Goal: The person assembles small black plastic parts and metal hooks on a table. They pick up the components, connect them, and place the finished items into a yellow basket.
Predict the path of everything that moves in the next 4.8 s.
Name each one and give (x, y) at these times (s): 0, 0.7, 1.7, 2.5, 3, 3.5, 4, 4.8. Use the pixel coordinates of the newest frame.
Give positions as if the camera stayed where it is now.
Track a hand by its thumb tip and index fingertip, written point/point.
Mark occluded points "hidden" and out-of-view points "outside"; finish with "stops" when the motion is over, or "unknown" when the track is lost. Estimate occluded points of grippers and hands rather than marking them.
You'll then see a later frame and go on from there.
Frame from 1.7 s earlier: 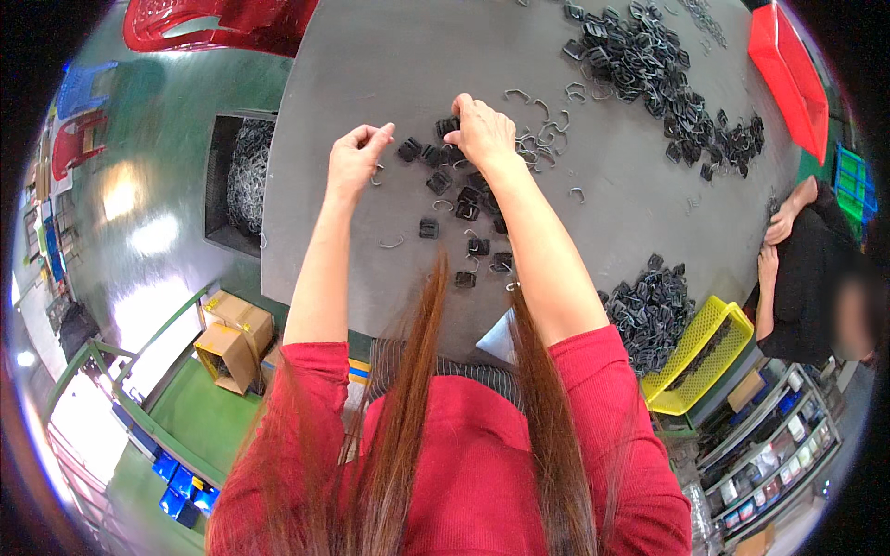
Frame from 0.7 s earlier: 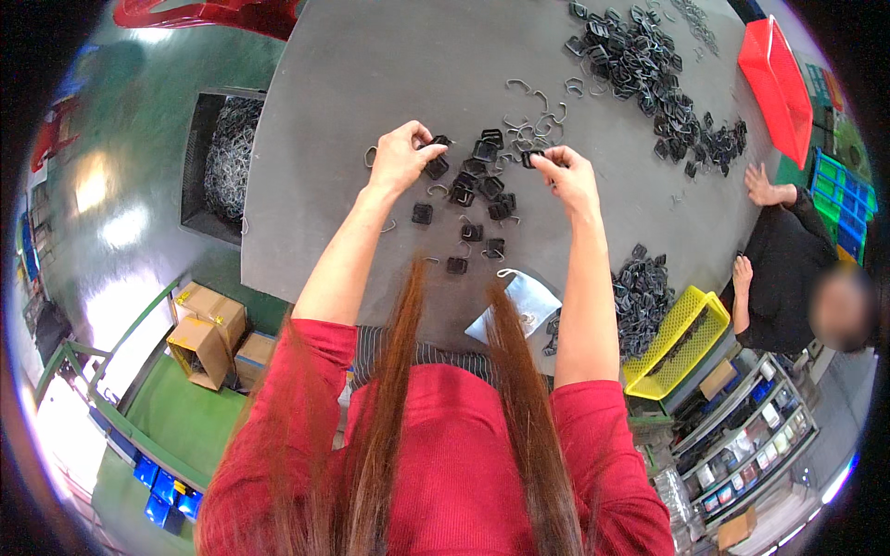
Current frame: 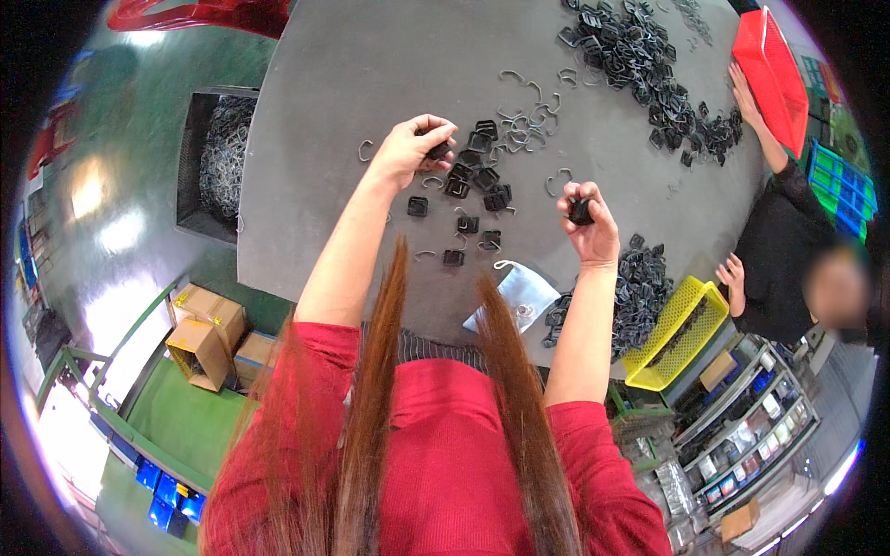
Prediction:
handful of black plastic clips: (435, 147) (363, 172) (401, 164) (371, 185) (392, 201) (362, 194) (392, 190) (418, 206)
handful of black plastic clips: (580, 211) hidden (472, 162) (507, 178) (467, 174) (515, 231) (472, 188) (511, 256)
left hand: (451, 128)/(449, 133) (368, 142)/(383, 143) (412, 134)/(423, 139) (384, 167)/(396, 170) (396, 169)/(416, 179) (372, 167)/(390, 170) (397, 199)/(388, 186) (420, 206)/(412, 197)
right hand: (584, 194)/(578, 185) (503, 134)/(512, 135) (469, 164)/(487, 152) (488, 155)/(486, 152) (463, 179)/(475, 173) (513, 203)/(506, 198) (449, 189)/(462, 192) (506, 239)/(509, 243)

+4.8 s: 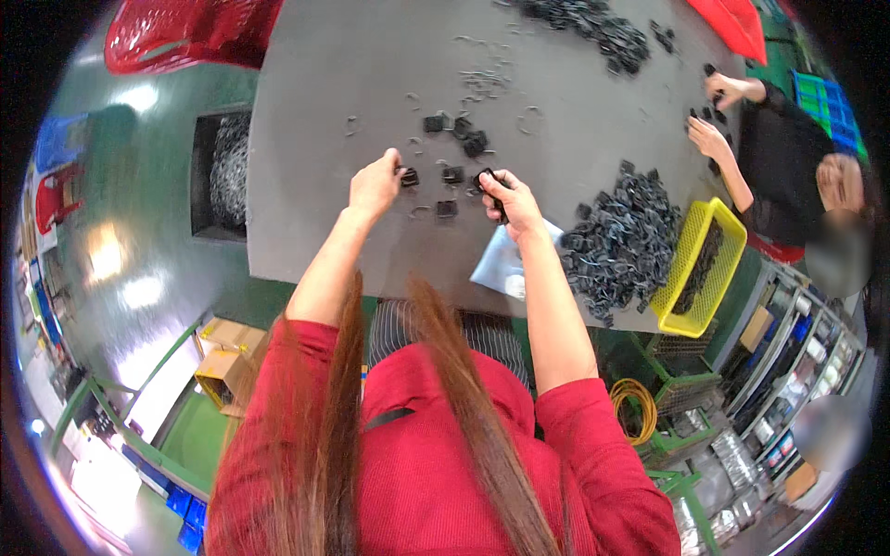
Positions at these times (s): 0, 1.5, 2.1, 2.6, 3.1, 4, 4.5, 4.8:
handful of black plastic clips: (402, 174) (427, 119) (421, 146) (416, 170) (428, 179) (455, 202) hidden hidden
handful of black plastic clips: (494, 195) hidden (467, 144) (443, 128) (474, 180) (534, 187) (646, 246) (691, 275)
left hand: (403, 173)/(395, 167) (438, 127)/(426, 113) (451, 173)/(439, 165) (419, 164)/(412, 167) (434, 182)/(426, 185) (455, 181)/(463, 182) (629, 250)/(642, 238) (522, 205)/(512, 178)
right hand: (484, 178)/(489, 184) (463, 147)/(482, 123) (458, 153)/(466, 137) (447, 130)/(460, 130) (471, 187)/(481, 171) (536, 182)/(536, 183) (617, 211)/(606, 199) (704, 262)/(698, 259)

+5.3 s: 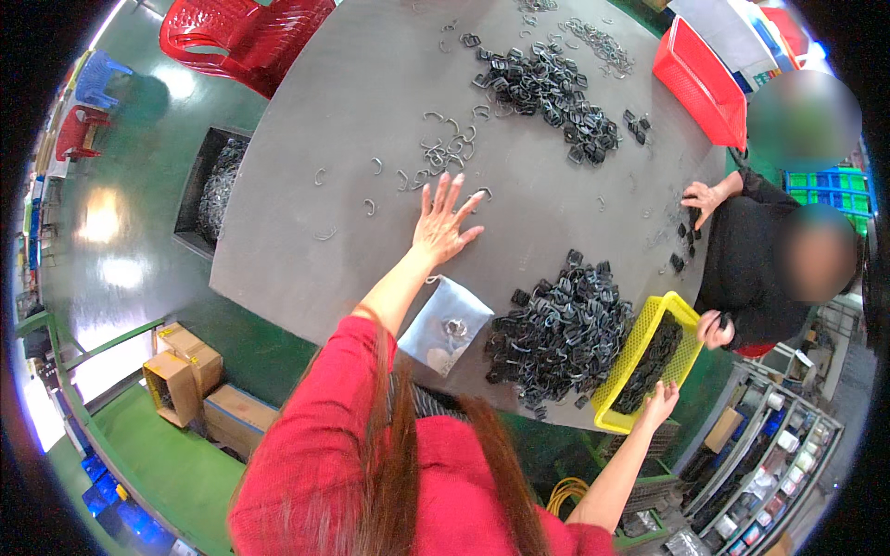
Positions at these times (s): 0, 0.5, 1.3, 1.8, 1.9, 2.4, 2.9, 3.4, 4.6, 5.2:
bunch of loose metal hooks: (445, 153) (413, 137) (262, 209) hidden hidden hidden hidden hidden hidden hidden
cluster of black clips with hooks: hidden hidden hidden hidden hidden (499, 80) (499, 80) (517, 116) (446, 196) (446, 196)
handful of black plastic clips: hidden hidden hidden hidden hidden hidden hidden hidden (454, 153) (461, 121)
handful of black plastic clips: hidden hidden hidden hidden hidden hidden hidden hidden (492, 165) (508, 189)
left hand: (481, 230)/(480, 191) (447, 138)/(442, 112) (338, 209)/(338, 183) (237, 210)/(226, 190) (252, 226)/(246, 203) (348, 22)/(340, 3) (439, 10)/outside (531, 122)/(545, 109) (451, 165)/(449, 155) (468, 129)/(461, 123)
right hand: (662, 384)/(673, 383) (624, 374)/(631, 365) (576, 318)/(577, 310) (467, 255)/(469, 249) (455, 237)/(459, 228) (494, 186)/(512, 167) (491, 190)/(510, 174) (474, 178)/(515, 167) (487, 170)/(509, 163) (508, 186)/(510, 199)

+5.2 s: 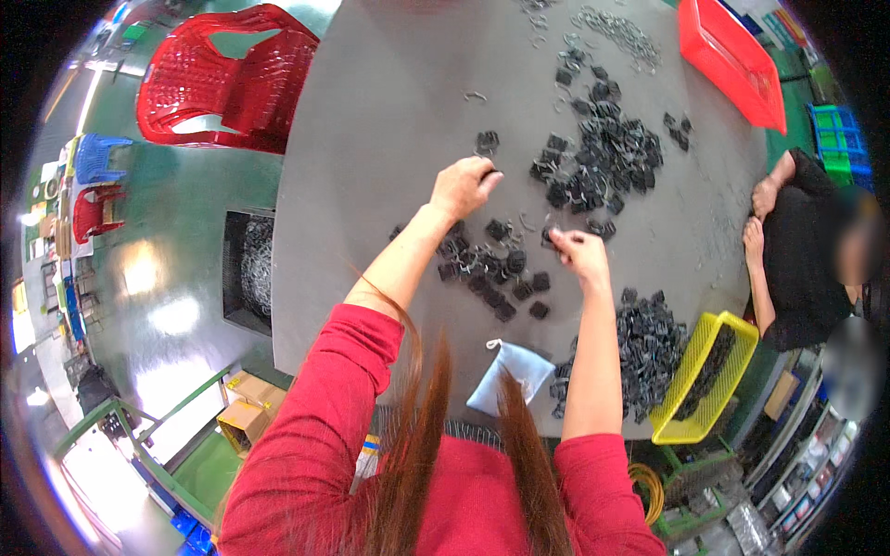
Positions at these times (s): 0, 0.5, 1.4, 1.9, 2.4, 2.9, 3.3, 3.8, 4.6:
handful of black plastic clips: (489, 171) (484, 188) (473, 218) (420, 225) (438, 231) (455, 237) (468, 241) (480, 265) (498, 303)
handful of black plastic clips: (552, 238) (551, 258) (578, 270) (596, 279) (584, 278) (541, 281) (570, 316) (540, 302) (556, 329)
left hand: (499, 180)/(490, 171) (513, 201)/(510, 186) (482, 222)/(465, 214) (438, 202)/(446, 216) (490, 234)/(475, 215) (497, 239)/(482, 219) (490, 250)/(482, 247) (519, 255)/(506, 241) (515, 291)/(523, 289)
right hand: (552, 236)/(556, 247) (549, 262)/(554, 254) (519, 222)/(534, 222) (598, 256)/(593, 251) (579, 258)/(582, 266) (549, 278)/(558, 275) (563, 307)/(565, 304) (519, 308)/(532, 308) (544, 328)/(549, 327)

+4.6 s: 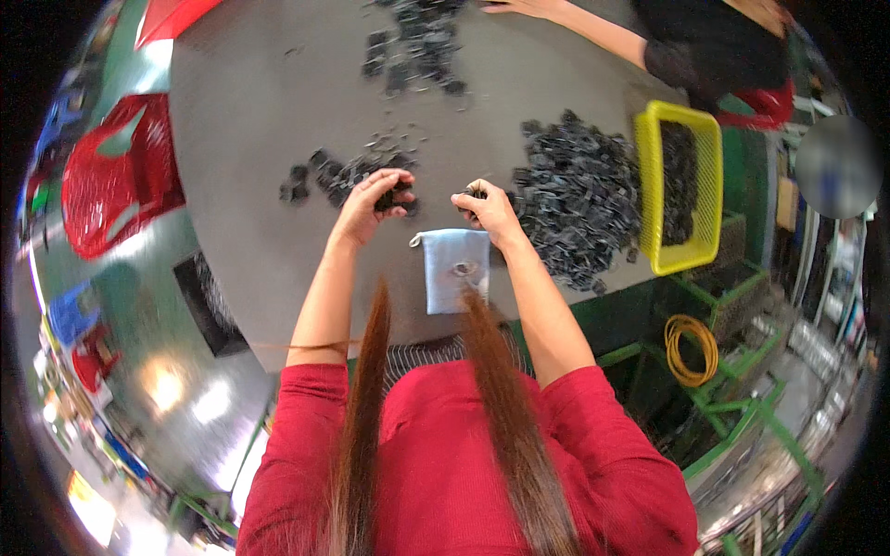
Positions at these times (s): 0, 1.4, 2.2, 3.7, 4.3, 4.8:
handful of black plastic clips: (391, 196) (310, 147) (289, 153) hidden (300, 175) (277, 217)
handful of black plastic clips: (476, 196) (433, 144) (410, 141) (390, 148) (395, 144) (389, 155)
left hand: (398, 176)/(410, 172) (317, 146)/(320, 146) (299, 142)/(296, 151) (277, 167)/(278, 174) (307, 170)/(291, 174) (280, 193)/(287, 198)
right hand: (461, 200)/(468, 198) (429, 143)/(433, 129) (398, 140)/(400, 136) (385, 156)/(399, 144) (382, 147)/(389, 148) (389, 163)/(397, 146)

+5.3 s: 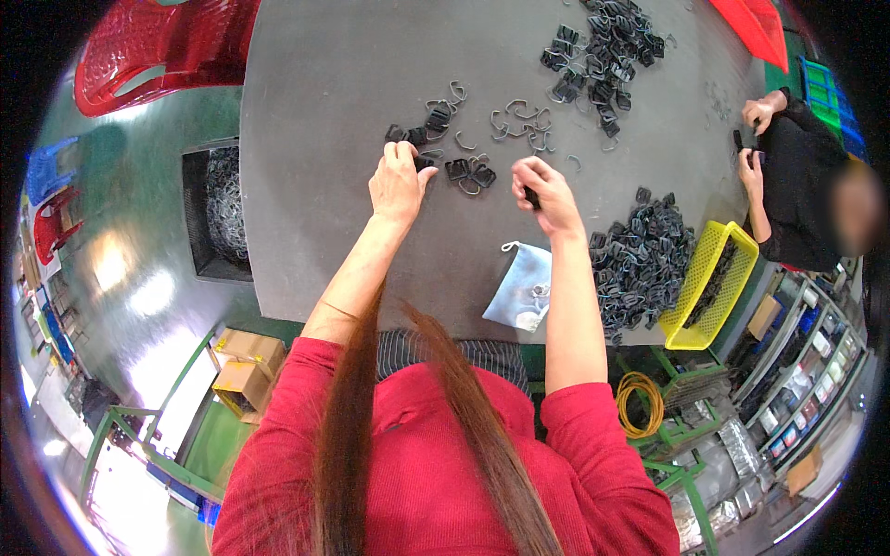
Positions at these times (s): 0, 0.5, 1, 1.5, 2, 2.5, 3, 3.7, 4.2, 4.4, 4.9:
handful of black plastic clips: (420, 164) (383, 194) (391, 143) (357, 166) (416, 142) (539, 209) hidden hidden hidden hidden hidden
handful of black plastic clips: (533, 196) (518, 210) (467, 172) (456, 148) (445, 125) (615, 246) hidden hidden hidden hidden hidden
black plastic clip: hidden hidden hidden hidden hidden hidden hidden (614, 195) (521, 217) (501, 217) (504, 216)
black plastic clip: hidden hidden hidden hidden hidden (610, 124) (610, 124) (610, 124) (610, 124) (609, 117) (603, 192)
left hand: (433, 169)/(412, 154) (397, 174)/(401, 179) (407, 151)/(394, 143) (368, 139)/(372, 148) (420, 152)/(404, 137) (554, 207)/(542, 207) (731, 299)/(732, 269) (550, 225)/(553, 222) (527, 204)/(531, 196) (499, 211)/(502, 196) (495, 211)/(498, 208)
right hand: (518, 172)/(519, 172) (502, 190)/(499, 184) (455, 182)/(466, 175) (440, 114)/(453, 116) (445, 131)/(459, 122) (621, 224)/(615, 229) (727, 290)/(730, 288) (622, 196)/(624, 189) (612, 121)/(616, 108) (619, 98)/(620, 91) (601, 191)/(602, 183)

